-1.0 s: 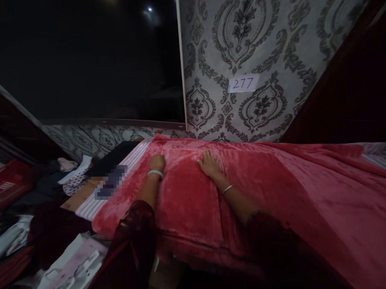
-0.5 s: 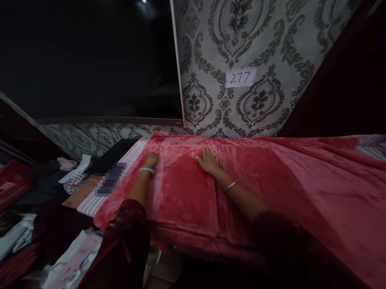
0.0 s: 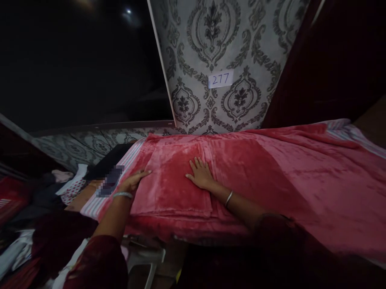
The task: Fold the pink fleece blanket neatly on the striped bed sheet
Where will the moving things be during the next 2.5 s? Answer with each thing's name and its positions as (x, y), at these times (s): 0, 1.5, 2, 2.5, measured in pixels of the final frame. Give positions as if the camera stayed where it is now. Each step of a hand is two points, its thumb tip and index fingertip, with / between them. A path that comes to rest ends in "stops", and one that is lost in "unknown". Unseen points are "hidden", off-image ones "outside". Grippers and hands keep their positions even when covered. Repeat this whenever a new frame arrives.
pink fleece blanket: (199, 178) (252, 179) (245, 176) (248, 175)
right hand: (185, 175)/(190, 162) (290, 159)/(270, 160) (272, 165)/(270, 150) (273, 155)/(274, 150)

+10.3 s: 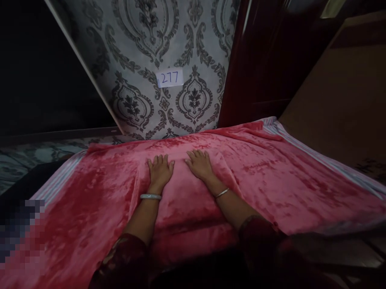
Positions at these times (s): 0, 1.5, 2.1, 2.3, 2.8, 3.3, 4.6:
pink fleece blanket: (184, 189) (186, 188) (189, 188) (190, 188) (190, 191) (192, 194) (194, 200)
left hand: (172, 162)/(167, 156) (167, 187)/(165, 170) (168, 214)/(167, 194) (152, 223)/(149, 202) (126, 222)/(131, 214) (135, 223)/(131, 217) (123, 237)/(127, 226)
right hand: (185, 159)/(187, 152) (197, 178)/(195, 163) (207, 205)/(200, 188) (229, 211)/(222, 191) (245, 203)/(244, 187) unknown

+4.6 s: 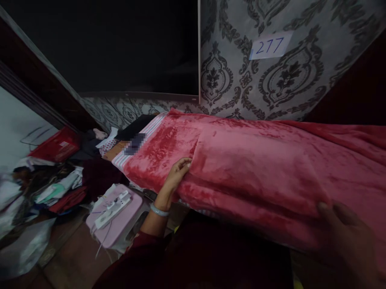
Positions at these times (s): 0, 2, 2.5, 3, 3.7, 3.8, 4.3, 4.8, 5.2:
pink fleece blanket: (253, 167) (238, 161) (237, 162) (237, 161) (243, 162) (244, 161) (245, 162) (244, 162) (245, 159)
right hand: (316, 203)/(319, 204) (286, 137)/(291, 134) (287, 140)/(286, 138) (300, 156)/(302, 151) (316, 200)/(310, 186) (314, 202)/(309, 187) (306, 208)/(311, 188) (311, 209)/(307, 190) (330, 152)/(325, 155)

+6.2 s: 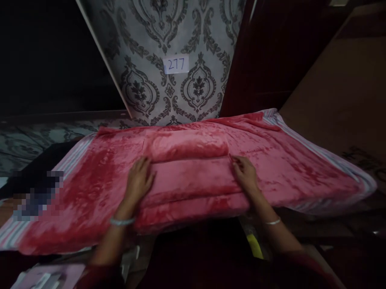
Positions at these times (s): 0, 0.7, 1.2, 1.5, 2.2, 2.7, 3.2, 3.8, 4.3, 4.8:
left hand: (155, 171)/(154, 162) (148, 191)/(144, 192) (139, 194)/(136, 196) (141, 194)/(139, 198) (185, 179)/(187, 169) (200, 193)/(204, 181) (201, 198)/(208, 186) (170, 181)/(164, 167) (188, 189)/(188, 173) (154, 186)/(149, 174)
right hand: (232, 162)/(229, 157) (235, 181)/(235, 168) (239, 182)/(237, 171) (238, 178)/(237, 179) (196, 177)/(188, 169) (193, 169)/(182, 166) (186, 165)/(185, 160) (219, 170)/(219, 160) (196, 182)/(191, 171) (224, 180)/(222, 167)

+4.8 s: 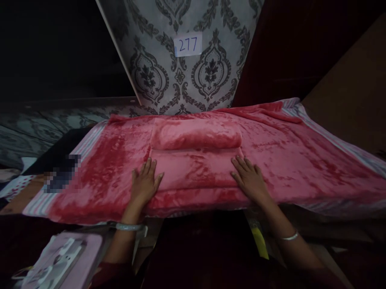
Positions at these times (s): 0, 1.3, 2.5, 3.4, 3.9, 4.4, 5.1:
right hand: (232, 171)/(230, 159) (230, 127)/(232, 123) (248, 172)/(240, 161) (246, 171)/(245, 159) (247, 170)/(243, 160) (250, 169)/(243, 163) (199, 153)/(190, 146)

